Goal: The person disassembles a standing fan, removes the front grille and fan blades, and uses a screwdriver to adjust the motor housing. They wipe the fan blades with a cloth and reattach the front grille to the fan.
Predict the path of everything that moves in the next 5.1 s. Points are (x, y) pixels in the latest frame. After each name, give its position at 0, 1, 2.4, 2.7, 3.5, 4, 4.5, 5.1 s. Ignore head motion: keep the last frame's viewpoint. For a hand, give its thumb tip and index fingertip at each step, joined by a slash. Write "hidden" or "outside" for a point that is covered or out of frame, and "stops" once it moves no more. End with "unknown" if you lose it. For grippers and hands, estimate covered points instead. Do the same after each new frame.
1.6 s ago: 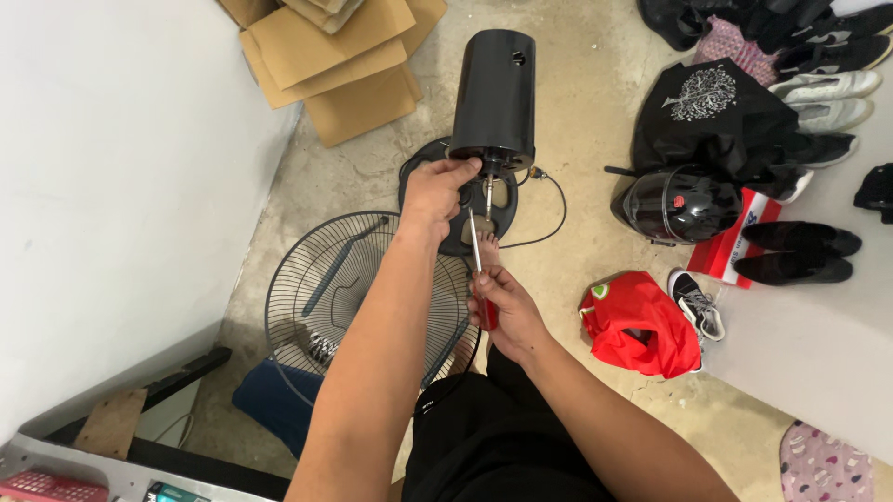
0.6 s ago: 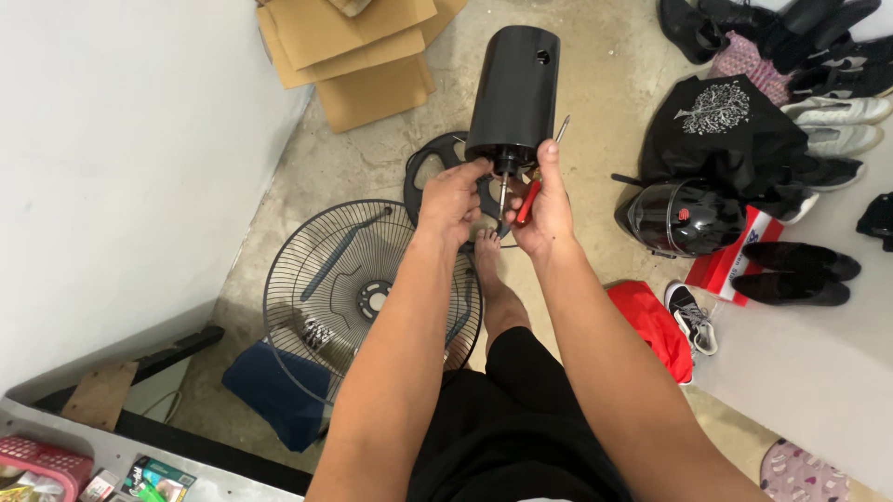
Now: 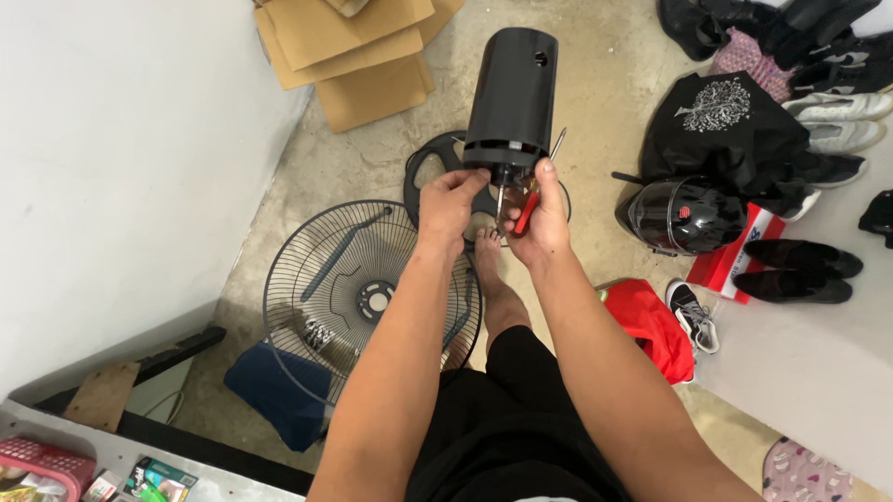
red-handled screwdriver: (536, 190) (541, 194) (543, 196) (541, 190) (554, 180) (579, 153) stops
black fan motor housing: (512, 102) (514, 104) (514, 103) (513, 98) (532, 103) (526, 145) (524, 151) (525, 153)
left hand: (483, 174)/(485, 179) (475, 180)/(484, 185) (515, 174)/(508, 179) (513, 171)/(504, 172) (476, 143)/(471, 125) (496, 148)/(476, 141) unknown
right hand: (552, 162)/(520, 177) (556, 159)/(512, 179) (557, 159)/(521, 176) (553, 151)/(518, 171) (584, 130)/(548, 138) (545, 148)/(581, 121) (550, 151)/(574, 135) (550, 146)/(579, 129)

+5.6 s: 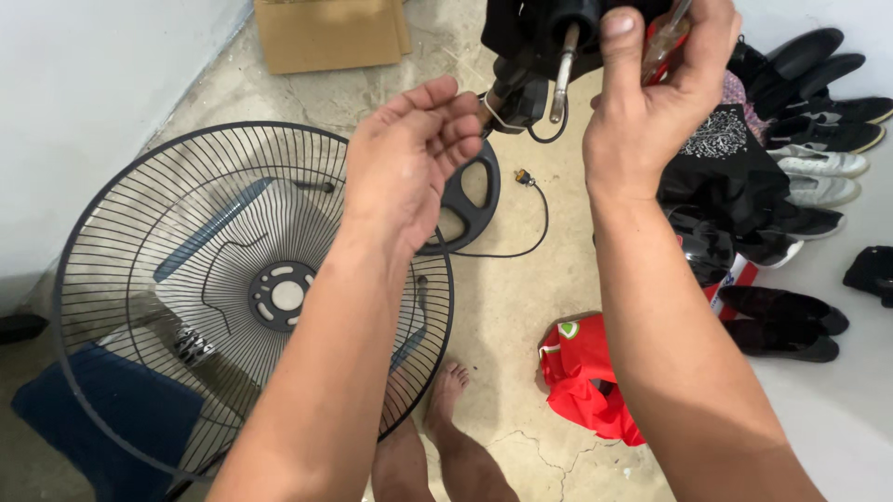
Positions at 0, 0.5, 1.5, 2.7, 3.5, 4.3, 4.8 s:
red-handled screwdriver: (670, 28) (658, 32) (648, 9) (624, 16) (645, 73) (559, 148) (547, 142)
black fan motor housing: (565, 21) (569, 1) outside outside outside outside outside
left hand: (436, 104)/(452, 82) (446, 86)/(475, 78) (556, 18)/(555, 12) (546, 20)/(525, 19) (552, 15)/outside (547, 17)/outside outside
right hand: (615, 16)/outside (595, 33)/outside (587, 28)/outside (562, 34)/outside (599, 103)/(637, 62) (551, 179)/(565, 129) (535, 170)/(552, 119)

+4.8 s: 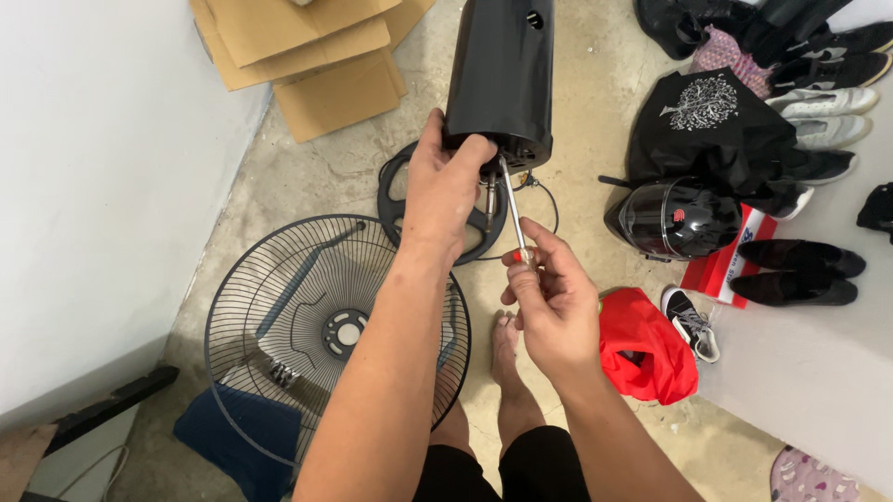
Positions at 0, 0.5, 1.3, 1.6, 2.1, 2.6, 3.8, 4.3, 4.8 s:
red-handled screwdriver: (522, 244) (518, 244) (503, 257) (505, 256) (503, 256) (502, 254) (509, 254) stops
left hand: (487, 144)/(443, 112) (490, 138)/(451, 108) (509, 126)/(461, 121) (508, 124)/(458, 119) (510, 124)/(460, 120) (513, 124)/(479, 123) (517, 126)/(467, 127) (496, 134)/(443, 131) (466, 140)/(434, 120)
right hand: (517, 268)/(523, 224) (512, 264)/(518, 222) (503, 258)/(505, 250) (527, 254)/(495, 261) (524, 257)/(491, 265) (526, 253)/(492, 262) stops

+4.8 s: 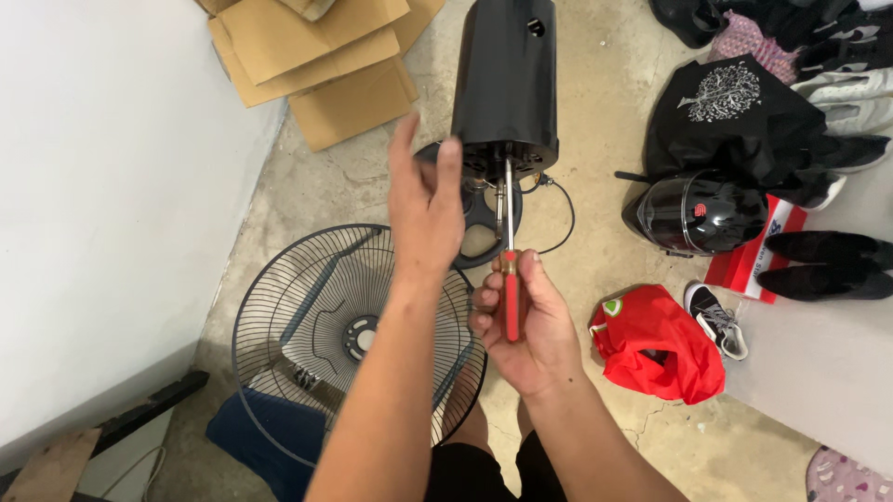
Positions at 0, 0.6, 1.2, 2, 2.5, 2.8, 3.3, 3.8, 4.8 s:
red-handled screwdriver: (511, 252) (510, 253) (509, 250) (506, 253) (512, 253) (516, 265) (525, 288) (549, 286) (592, 286)
left hand: (462, 147)/(431, 127) (505, 133)/(468, 108) (503, 131)/(464, 112) (502, 136)/(463, 116) (500, 133)/(462, 116) (408, 185)/(417, 177) (431, 212)/(453, 211) (464, 217)/(473, 206) (512, 228)/(521, 224)
right hand: (532, 254)/(503, 267) (529, 247)/(488, 259) (532, 249)/(498, 256) (528, 252)/(488, 256) (531, 245)/(492, 254) (536, 260)/(496, 273) (549, 281)/(509, 290) (563, 313)/(544, 275) (603, 314)/(590, 273)

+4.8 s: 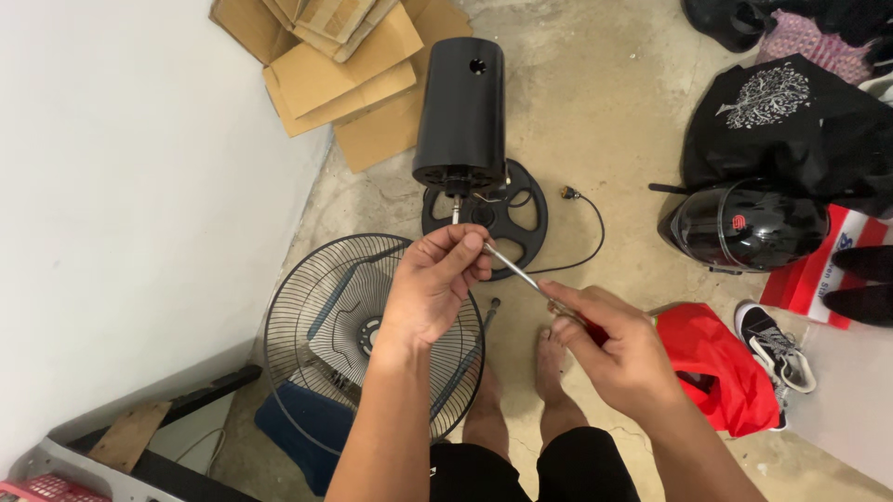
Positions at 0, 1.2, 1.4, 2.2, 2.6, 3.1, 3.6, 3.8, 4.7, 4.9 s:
red-handled screwdriver: (547, 294) (504, 270) (505, 270) (513, 269) (512, 270) (510, 270) (510, 266) (509, 267) (501, 269) (498, 267)
left hand: (471, 236)/(483, 233) (493, 214)/(507, 190) (494, 214)/(509, 189) (496, 218)/(520, 208) (508, 222)/(528, 234) (509, 226)/(528, 239) (506, 230)/(528, 239) (506, 230)/(527, 239) (503, 225)/(517, 238) (495, 228)/(521, 239)
right hand: (558, 323)/(545, 281) (503, 289)/(506, 250) (503, 287)/(508, 250) (523, 277)/(507, 275) (526, 279)/(505, 280) (522, 280)/(500, 279) (524, 277)/(500, 276) (525, 273)/(491, 275) (515, 286)/(495, 280) (512, 277)/(489, 275)

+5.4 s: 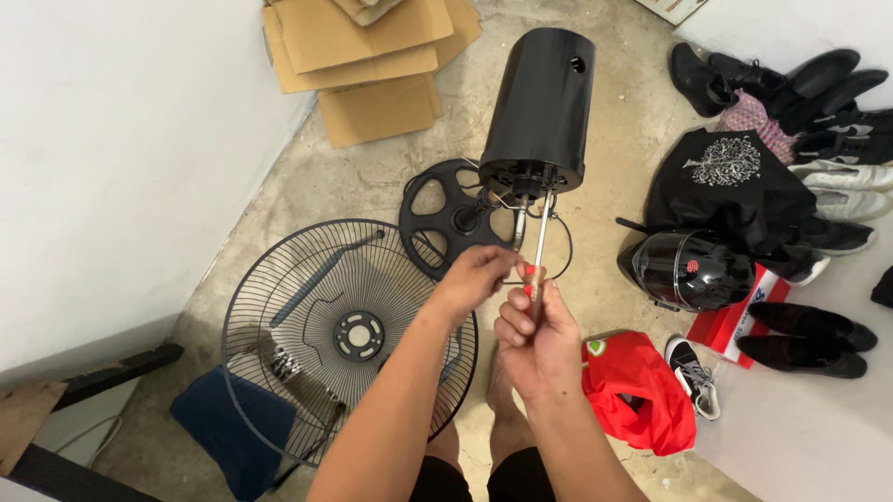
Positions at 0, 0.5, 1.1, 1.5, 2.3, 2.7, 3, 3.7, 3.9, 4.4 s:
red-handled screwdriver: (537, 271) (539, 272) (535, 274) (496, 310) (500, 303) (494, 288) (492, 270) (497, 263) stops
left hand: (509, 259)/(523, 262) (480, 252)/(486, 245) (475, 246)/(478, 238) (450, 214)/(461, 212) (464, 219)/(473, 222) (497, 194)/(504, 200) (506, 188)/(508, 184) (507, 191)/(509, 180) (505, 195)/(517, 197) (512, 205)/(519, 211)
right hand: (553, 277)/(523, 271) (554, 276)/(527, 281) (550, 286)/(520, 288) (509, 327)/(494, 326) (506, 317)/(504, 313) (509, 299)/(483, 304) (506, 276)/(483, 283) (509, 271)/(489, 270) stops

